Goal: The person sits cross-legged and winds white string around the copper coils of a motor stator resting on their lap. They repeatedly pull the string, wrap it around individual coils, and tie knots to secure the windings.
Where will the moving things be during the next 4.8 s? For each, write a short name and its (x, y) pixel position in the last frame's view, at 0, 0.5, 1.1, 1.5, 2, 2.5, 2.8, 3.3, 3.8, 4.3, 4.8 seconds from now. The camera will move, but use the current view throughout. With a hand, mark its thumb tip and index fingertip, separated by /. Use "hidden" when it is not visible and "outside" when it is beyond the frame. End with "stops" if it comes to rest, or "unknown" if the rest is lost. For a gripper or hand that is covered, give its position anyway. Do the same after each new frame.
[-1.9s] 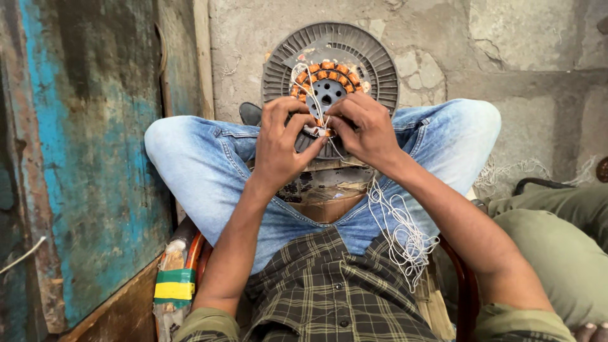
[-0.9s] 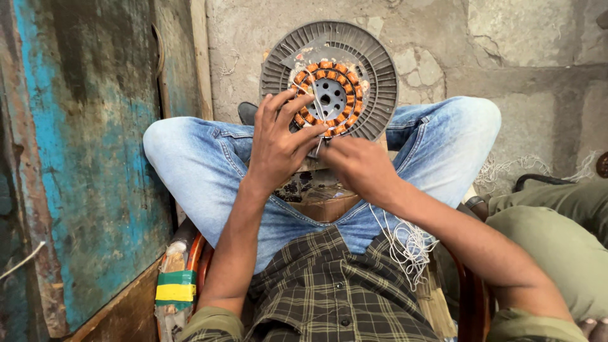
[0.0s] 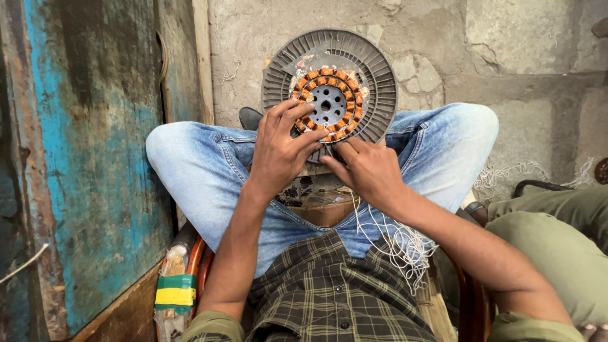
left hand: (318, 148)/(324, 133) (317, 148)/(324, 134) (321, 149)/(323, 136) (319, 147)/(318, 139) (310, 167)/(311, 142) (182, 214)/(164, 191) (184, 207)/(170, 184) (230, 155)/(227, 140) (226, 150)/(226, 136) (228, 147)/(228, 135) (227, 144)/(229, 134)
right hand: (326, 159)/(340, 155) (342, 178)/(345, 174) (332, 190)/(337, 193) (315, 189)/(317, 186) (309, 195)/(318, 190) (316, 199)/(322, 193) (319, 196)/(328, 192) (325, 195)/(336, 191) (328, 195)/(334, 191) (324, 197)/(332, 192) (322, 198)/(333, 193)

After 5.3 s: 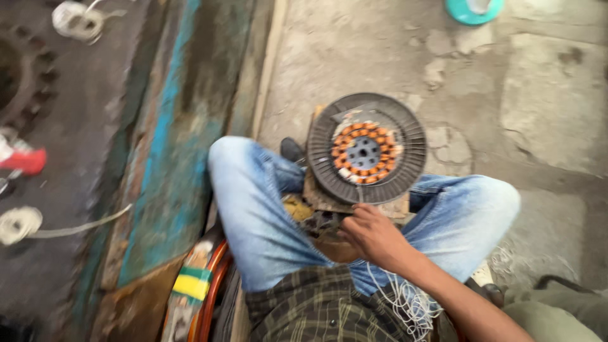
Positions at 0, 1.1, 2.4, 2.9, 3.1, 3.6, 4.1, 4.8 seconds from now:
long white string: (410, 302) (410, 303) (402, 279) (405, 285) (408, 295) (411, 302) (409, 311) (401, 303)
smartphone in black flip case: (16, 332) (16, 332) outside outside outside hidden hidden hidden
left hand: (270, 162)/(273, 156) (262, 158)/(267, 157) (69, 257)/(66, 254) outside outside (336, 196)/(339, 177) (346, 191)/(354, 185) (357, 195)/(357, 180)
right hand: (340, 234)/(350, 231) (342, 236)/(356, 234) (354, 228)/(361, 224) (351, 231)/(362, 229) (349, 235)/(357, 231) (349, 236)/(355, 234) (359, 229)/(358, 236) (346, 239)/(353, 236)

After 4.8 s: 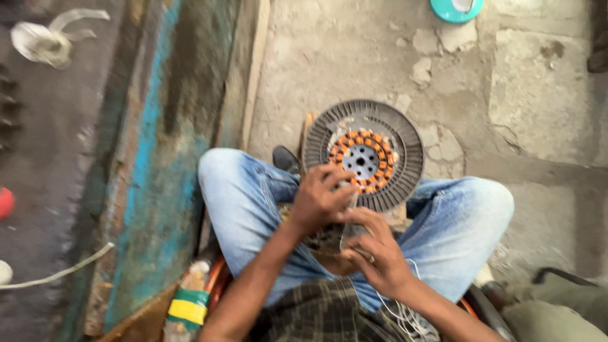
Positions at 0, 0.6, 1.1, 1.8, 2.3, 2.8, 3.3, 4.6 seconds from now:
long white string: (407, 316) (402, 279) (410, 310) (408, 296) (407, 284) (339, 146) (318, 145) (336, 178)
left hand: (354, 204)/(353, 189) (344, 240)/(345, 232) (362, 267)/(360, 228) (356, 247)/(365, 216) (343, 158)/(340, 127) (238, 94)/(228, 80) (251, 104)/(262, 105) (338, 170)/(335, 168)
right hand: (346, 252)/(354, 249) (407, 229)/(397, 231) (361, 245)/(361, 238) (367, 231)/(366, 221) (378, 185)/(377, 180) (398, 164)/(393, 160) (360, 171)/(357, 172) (331, 197)/(334, 202)

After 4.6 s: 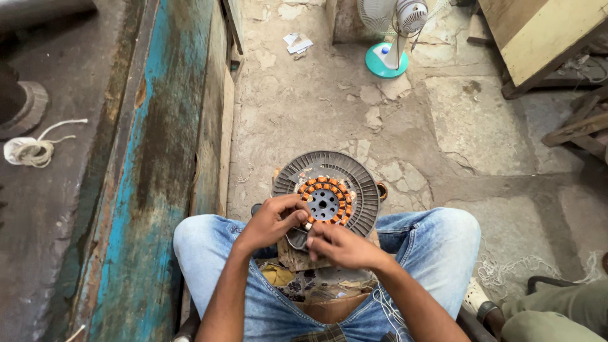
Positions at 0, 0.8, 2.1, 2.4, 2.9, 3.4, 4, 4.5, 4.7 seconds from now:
long white string: (309, 223) (287, 193) (316, 197) (318, 208) (307, 200) (299, 184) (324, 205) (320, 215) (327, 217)
left hand: (309, 215)/(306, 214) (241, 171)/(251, 173) (318, 217)/(314, 189) (313, 211)/(314, 204) (295, 190)/(286, 177) (245, 175)/(251, 173) (310, 201)/(313, 199) (328, 223)/(321, 196) (328, 224)/(328, 205)
right hand: (308, 242)/(312, 247) (330, 213)/(326, 213) (332, 207)/(328, 205) (330, 207)/(327, 202) (339, 205)/(335, 201) (347, 196)/(343, 191) (336, 208)/(331, 202) (334, 217)/(329, 214) (333, 217)/(329, 214)

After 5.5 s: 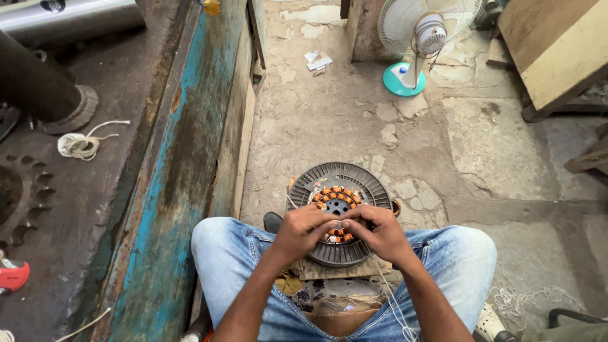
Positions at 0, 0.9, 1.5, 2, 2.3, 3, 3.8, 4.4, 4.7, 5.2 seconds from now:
long white string: (338, 223) (329, 229) (322, 201) (332, 211) (316, 182) (305, 199) (301, 197) (304, 201) (300, 201) (298, 204)
left hand: (339, 226)/(338, 214) (345, 235)/(344, 218) (278, 187)/(265, 179) (313, 210)/(319, 206) (232, 177)/(244, 179) (266, 189)/(276, 189) (239, 189)/(244, 186) (336, 234)/(334, 230) (249, 186)/(259, 187) (333, 232)/(332, 229)
right hand: (345, 225)/(343, 219) (342, 229)/(341, 221) (368, 206)/(366, 198) (353, 217)/(352, 210) (393, 185)/(393, 180) (364, 212)/(361, 205) (369, 206)/(367, 201) (340, 230)/(339, 223) (360, 216)/(357, 210) (344, 231)/(343, 224)

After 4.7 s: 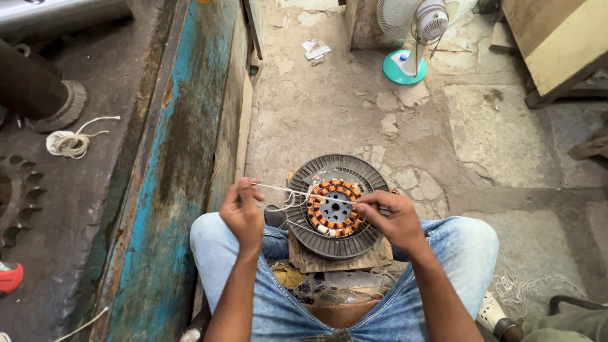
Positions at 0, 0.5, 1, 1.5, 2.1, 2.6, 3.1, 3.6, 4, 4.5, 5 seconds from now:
long white string: (299, 195) (297, 198) (288, 199) (296, 200) (328, 205) (297, 199) (291, 213) (295, 202) (295, 204) (293, 204) (295, 199)
left hand: (247, 181)/(257, 181) (333, 225)/(332, 222) (338, 230)/(331, 200) (256, 184)/(256, 179) (323, 208)/(321, 203) (325, 215)/(330, 216) (334, 266)/(334, 270) (333, 232)/(330, 221) (338, 219)/(336, 217) (333, 238)/(329, 235) (328, 241)/(326, 227)
right hand: (360, 209)/(357, 202) (344, 224)/(342, 217) (346, 222)/(345, 216) (367, 204)/(367, 200) (346, 219)/(344, 207) (339, 227)/(337, 217) (432, 214)/(426, 209) (347, 223)/(346, 214) (352, 222)/(353, 217) (353, 224)/(353, 222) (347, 216)/(349, 211)

